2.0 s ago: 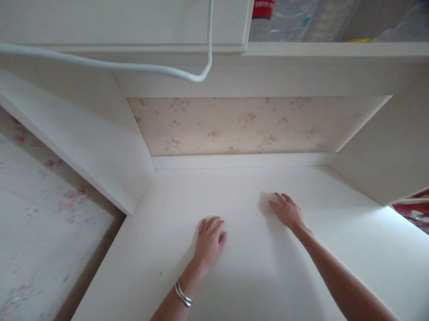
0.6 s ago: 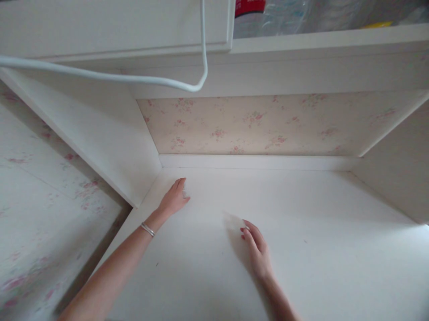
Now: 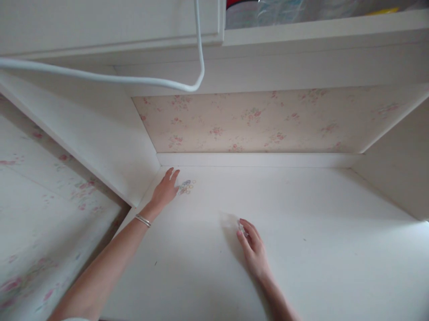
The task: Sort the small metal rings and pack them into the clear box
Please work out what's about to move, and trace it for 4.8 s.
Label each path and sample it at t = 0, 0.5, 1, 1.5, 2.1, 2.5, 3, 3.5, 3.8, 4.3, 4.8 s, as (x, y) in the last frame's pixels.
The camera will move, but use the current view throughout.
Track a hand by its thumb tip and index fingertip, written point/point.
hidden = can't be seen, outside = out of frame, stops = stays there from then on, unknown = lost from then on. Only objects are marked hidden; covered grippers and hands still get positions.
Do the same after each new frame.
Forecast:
clear plastic box: (242, 229) (213, 217) (213, 220) (213, 222) (211, 227) (214, 233) (221, 225) (219, 222) (218, 229) (218, 238) (216, 223)
left hand: (178, 186)/(179, 172) (215, 222)/(203, 202) (218, 233)/(209, 209) (219, 234)/(208, 211) (211, 231)/(208, 213) (207, 221)/(212, 218) (214, 228)/(218, 222) (213, 226)/(219, 230) (212, 225)/(216, 235) stops
right hand: (240, 234)/(238, 223) (213, 224)/(219, 209) (208, 226)/(215, 209) (216, 226)/(217, 213) (221, 218)/(222, 211) (221, 220)/(219, 217) (230, 216)/(228, 213) (222, 227)/(218, 222) (223, 230)/(217, 230) (222, 222)/(219, 231) (220, 229)/(219, 224)

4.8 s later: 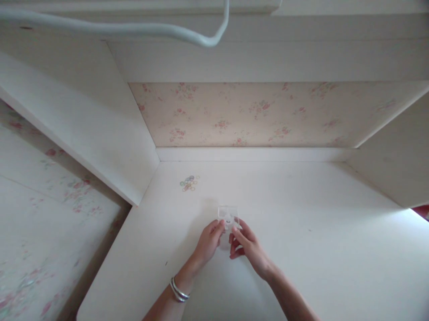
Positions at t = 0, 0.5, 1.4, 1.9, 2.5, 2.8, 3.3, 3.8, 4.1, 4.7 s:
clear plastic box: (228, 219) (276, 198) (305, 199) stops
bunch of small metal rings: (189, 183) (189, 183) (189, 183) (189, 183) (208, 186) (218, 187) (235, 190) (231, 196) stops
left hand: (224, 221)/(226, 232) (224, 223)/(230, 228) (229, 227)/(230, 234) (213, 214)/(213, 214) (200, 182)/(195, 176) (203, 180)/(200, 177) (240, 197)/(241, 192) (216, 219)/(217, 219) (217, 220)/(219, 220) (217, 223)/(220, 223)
right hand: (235, 226)/(230, 220) (283, 205)/(279, 211) (313, 201)/(314, 204) (315, 208)/(311, 207) (267, 225)/(260, 224) (266, 226)/(259, 224) (264, 225)/(257, 226) (257, 228)/(252, 229) (252, 216)/(248, 214) (239, 194)/(235, 194)

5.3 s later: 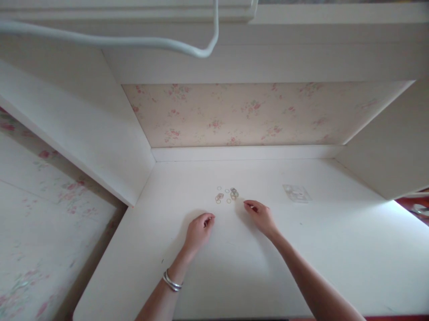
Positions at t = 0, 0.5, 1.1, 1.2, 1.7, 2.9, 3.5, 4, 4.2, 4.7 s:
left hand: (213, 219)/(216, 219) (220, 204)/(221, 204) (221, 205)/(222, 206) (222, 207)/(224, 209) (223, 224)/(225, 227) (215, 216)/(216, 218) (219, 216)/(220, 218) (234, 202)/(236, 203) stops
right hand: (247, 205)/(244, 204) (248, 223)/(242, 222) (248, 223)/(242, 224) (248, 223)/(242, 224) (245, 224)/(240, 224) (225, 223)/(222, 225) (238, 223)/(234, 224) (247, 225)/(242, 228) stops

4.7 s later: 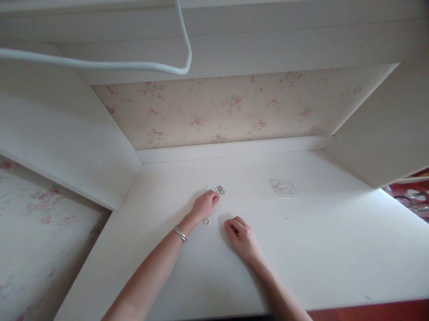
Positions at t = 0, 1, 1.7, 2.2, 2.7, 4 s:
small gold ring: (216, 203) (206, 221) hidden hidden hidden (205, 221)
left hand: (217, 198)/(219, 199) (204, 223)/(207, 224) (205, 223)/(207, 224) (205, 224)/(208, 225) (205, 224)/(209, 225) (196, 215)/(198, 216)
right hand: (228, 224)/(224, 227) (226, 225)/(222, 227) (224, 226)/(221, 228) (223, 226)/(220, 228) (223, 227)/(220, 228) (216, 203)/(214, 204)

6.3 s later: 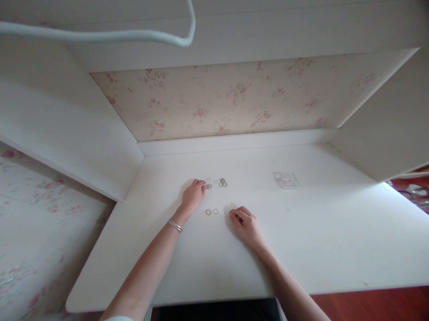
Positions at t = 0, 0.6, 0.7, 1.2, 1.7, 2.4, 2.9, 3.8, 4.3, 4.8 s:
small rose-gold ring: hidden (209, 186) (209, 186) (209, 186) (209, 186) (210, 190) (213, 195) stops
left hand: (205, 187)/(206, 185) (210, 204)/(212, 205) (214, 209)/(216, 211) (214, 211)/(215, 213) (195, 205)/(197, 205) (196, 207)/(199, 208) (196, 207)/(199, 208) (199, 207)/(202, 207) (214, 197)/(217, 196) (213, 201)/(215, 200)
right hand: (233, 214)/(229, 216) (232, 214)/(228, 216) (232, 215)/(228, 216) (231, 215)/(227, 217) (218, 202)/(214, 201) (211, 192)/(208, 192) (219, 211)/(215, 210) (227, 214)/(222, 211) stops

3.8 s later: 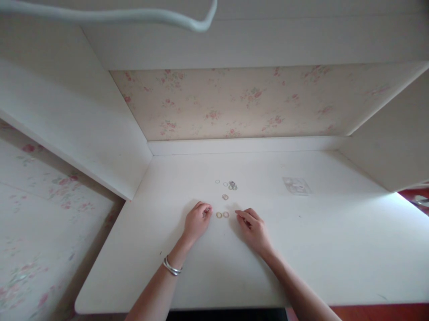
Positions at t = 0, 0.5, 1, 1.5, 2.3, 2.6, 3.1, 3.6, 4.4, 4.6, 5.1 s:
small rose-gold ring: (225, 197) (225, 197) (225, 197) (225, 197) (223, 196) (226, 198) (225, 215) stops
left hand: (211, 209)/(213, 210) (225, 199)/(228, 198) (225, 203)/(227, 203) (229, 217)/(230, 217) (210, 211)/(212, 212) (210, 212)/(213, 213) (211, 212)/(214, 214) (212, 212)/(214, 214) (212, 212)/(215, 214) (217, 208)/(219, 209) (224, 200)/(225, 202)
right hand: (240, 217)/(234, 214) (243, 218)/(237, 216) (244, 218)/(237, 217) (243, 218)/(237, 217) (226, 199)/(223, 200) (229, 200)/(225, 201) (231, 217)/(226, 217) (231, 219)/(225, 218) (231, 218)/(225, 215) (238, 214)/(233, 213) (241, 211)/(236, 211)

